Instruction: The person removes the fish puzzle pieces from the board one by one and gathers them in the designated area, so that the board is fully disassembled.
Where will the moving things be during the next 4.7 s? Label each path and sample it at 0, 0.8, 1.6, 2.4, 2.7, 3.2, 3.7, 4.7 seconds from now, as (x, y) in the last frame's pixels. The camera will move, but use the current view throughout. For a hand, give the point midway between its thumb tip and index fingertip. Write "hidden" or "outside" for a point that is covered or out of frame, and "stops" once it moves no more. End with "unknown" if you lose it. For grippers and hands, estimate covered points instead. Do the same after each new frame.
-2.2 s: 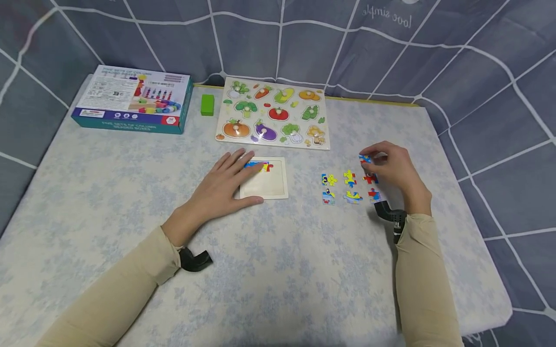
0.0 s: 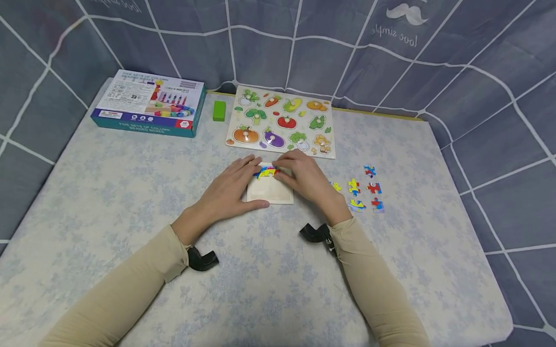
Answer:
yellow, red and blue puzzle piece: (268, 173) (269, 174) (329, 168) (352, 170) stops
right hand: (271, 170) (270, 175) (331, 169) (353, 169) (346, 159) (280, 165) (258, 170) (260, 175)

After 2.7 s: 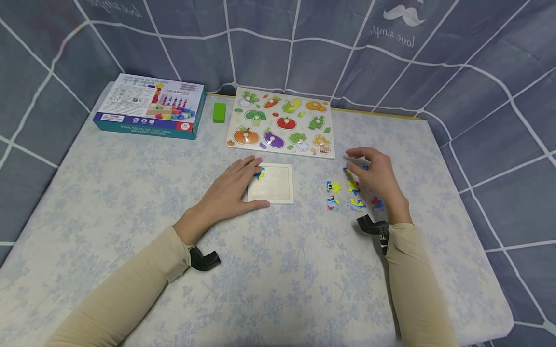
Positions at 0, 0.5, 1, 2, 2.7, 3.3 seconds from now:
mostly blue puzzle piece with yellow corner: (260, 173) (260, 173) (260, 173) (260, 178) (270, 173) (327, 168)
right hand: (345, 158) (280, 165) (258, 171) (260, 176) (270, 173) (329, 167)

